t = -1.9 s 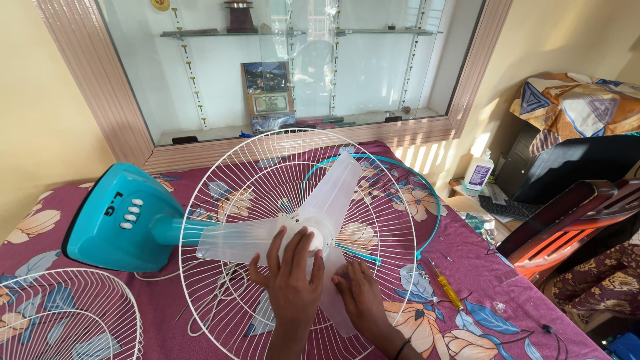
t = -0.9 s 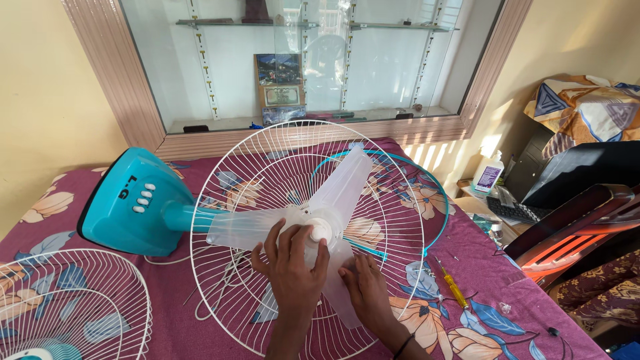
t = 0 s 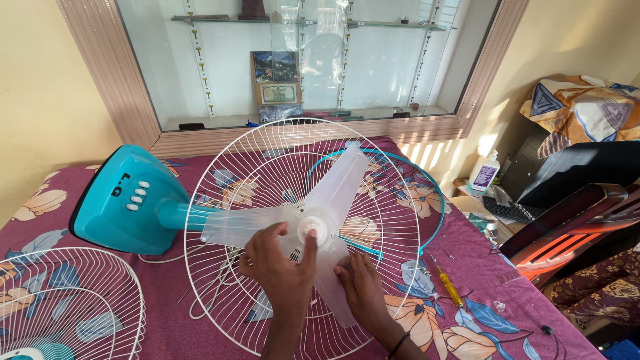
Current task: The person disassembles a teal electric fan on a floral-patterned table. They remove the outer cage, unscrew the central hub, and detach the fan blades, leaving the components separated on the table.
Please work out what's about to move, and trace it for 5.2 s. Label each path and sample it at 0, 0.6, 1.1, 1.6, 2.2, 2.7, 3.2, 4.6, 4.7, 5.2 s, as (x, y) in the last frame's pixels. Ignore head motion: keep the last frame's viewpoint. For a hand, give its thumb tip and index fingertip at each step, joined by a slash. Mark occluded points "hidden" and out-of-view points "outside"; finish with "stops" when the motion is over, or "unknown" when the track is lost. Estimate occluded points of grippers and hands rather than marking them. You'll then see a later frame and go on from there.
left hand: (314, 234)/(284, 225) (314, 246)/(317, 222) (311, 234)/(284, 225) (316, 242)/(305, 221) (305, 232)/(284, 222) (315, 244)/(313, 222) (304, 238)/(298, 220) (324, 237)/(305, 226) (322, 238)/(307, 224) (303, 243)/(307, 211)

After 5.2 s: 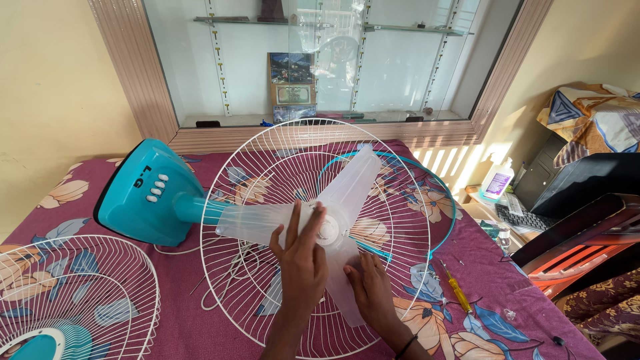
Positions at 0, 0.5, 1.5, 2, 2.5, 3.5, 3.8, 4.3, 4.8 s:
white round hub cap: (326, 230) (328, 231) (328, 318) (328, 318) (328, 318) (321, 354) (388, 314) (441, 279) (425, 280)
left hand: (314, 241)/(320, 210) (339, 240)/(328, 225) (340, 246)/(317, 225) (337, 252)/(330, 236) (313, 250)/(312, 240) (244, 262)/(228, 248) (244, 264)/(217, 247) (342, 284)/(330, 257) (338, 287)/(328, 261)
right hand: (348, 268)/(356, 261) (349, 268)/(356, 261) (348, 268)/(355, 262) (348, 271)/(357, 259) (352, 292)/(358, 276) (326, 341)/(327, 344) (402, 308)/(398, 310) (452, 283)/(454, 279) (434, 284)/(440, 280)

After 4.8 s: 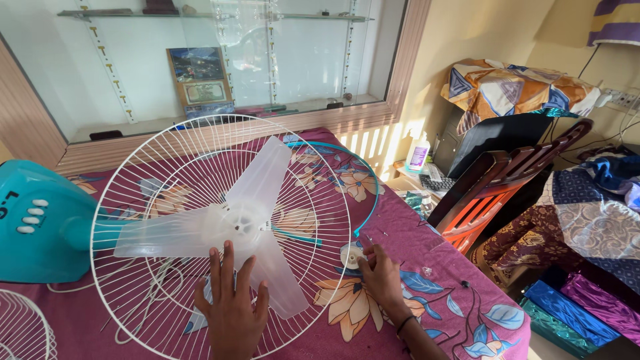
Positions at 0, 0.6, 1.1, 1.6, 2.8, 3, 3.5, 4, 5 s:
left hand: (263, 284)/(250, 260) (233, 280)/(215, 260) (196, 281)/(182, 271) (193, 274)/(169, 258) (204, 252)/(209, 243) (208, 252)/(202, 235) (211, 254)/(197, 233) (210, 253)/(192, 231) (236, 264)/(189, 233)
right hand: (360, 258)/(366, 253) (352, 254)/(352, 248) (269, 231)/(270, 226) (259, 233)/(266, 246) (253, 238)/(256, 248) (255, 237)/(255, 252) (256, 237)/(256, 252) (257, 237)/(252, 252) (252, 244)/(246, 244)

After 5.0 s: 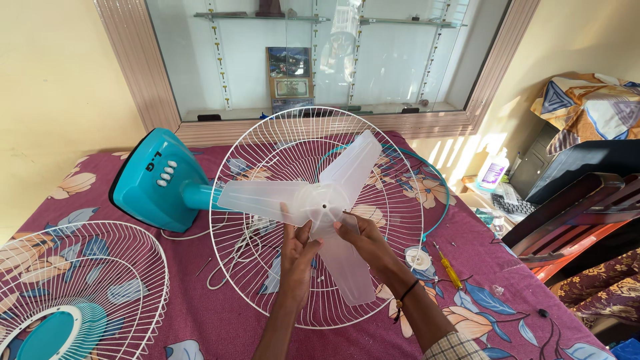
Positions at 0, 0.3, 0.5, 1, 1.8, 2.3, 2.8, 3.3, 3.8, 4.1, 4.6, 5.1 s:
translucent three-blade fan rotor: (324, 206) (326, 206) (326, 207) (331, 206) (344, 217) (333, 219) (254, 220) (183, 232) (55, 298) (52, 299) (50, 311) (57, 322)
left hand: (319, 241)/(281, 207) (320, 242)/(282, 207) (326, 244)/(283, 207) (330, 246)/(294, 204) (323, 236)/(321, 219) (304, 240)/(307, 237) (213, 244)/(224, 240) (99, 290)/(112, 280) outside outside outside outside
right hand: (335, 225)/(328, 225) (341, 217)/(328, 218) (339, 217)/(326, 221) (345, 220)/(333, 221) (356, 231)/(343, 239) (345, 234)/(336, 239) (311, 276)/(302, 258) (247, 315)/(241, 304) (163, 316)/(152, 308) (143, 292)/(134, 295) (133, 309)/(132, 303) (149, 309)/(141, 303)

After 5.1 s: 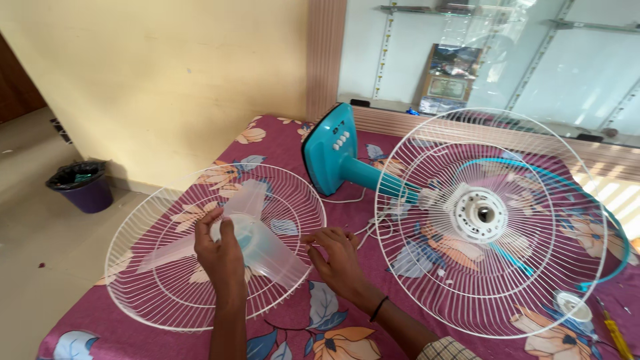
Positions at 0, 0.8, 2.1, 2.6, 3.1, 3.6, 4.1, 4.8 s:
left hand: (227, 221)/(223, 210) (358, 207)/(364, 200) (450, 230)/(447, 210) (403, 204)/(393, 186) (387, 212)/(374, 207) (397, 214)/(408, 201) (374, 210)/(379, 197) (376, 208)/(373, 195)
right hand: (309, 248)/(304, 240) (468, 244)/(457, 236) (492, 260)/(500, 243) (493, 263)/(498, 245) (491, 264)/(495, 242) (498, 265)/(497, 238) (538, 270)/(563, 251) (572, 277)/(538, 269)

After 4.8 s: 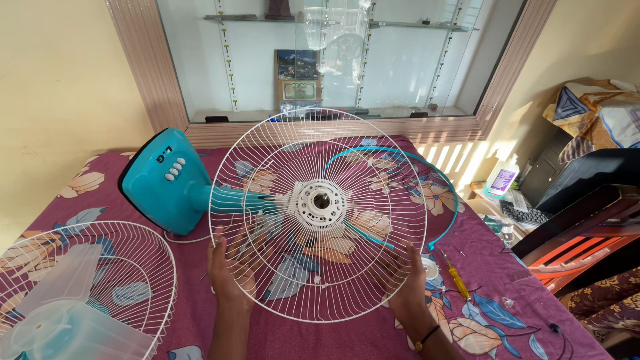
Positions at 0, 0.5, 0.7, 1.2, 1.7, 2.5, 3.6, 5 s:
teal fan body with white rear cage: (217, 199) (219, 201) (222, 202) (236, 201) (251, 202) (249, 198) (249, 204) (247, 232)
left hand: (222, 240)/(223, 224) (224, 238)/(224, 226) (222, 237)/(225, 225) (249, 235)/(239, 224) (275, 240)/(261, 227) (239, 232)/(254, 229) (270, 217)/(270, 195) (283, 244)/(279, 218)
right hand: (411, 245)/(392, 245) (394, 264)/(380, 266) (410, 257)/(387, 259) (435, 244)/(414, 245) (453, 243)/(428, 243) (441, 234)/(416, 228) (448, 243)/(428, 235) (457, 187)/(435, 189)

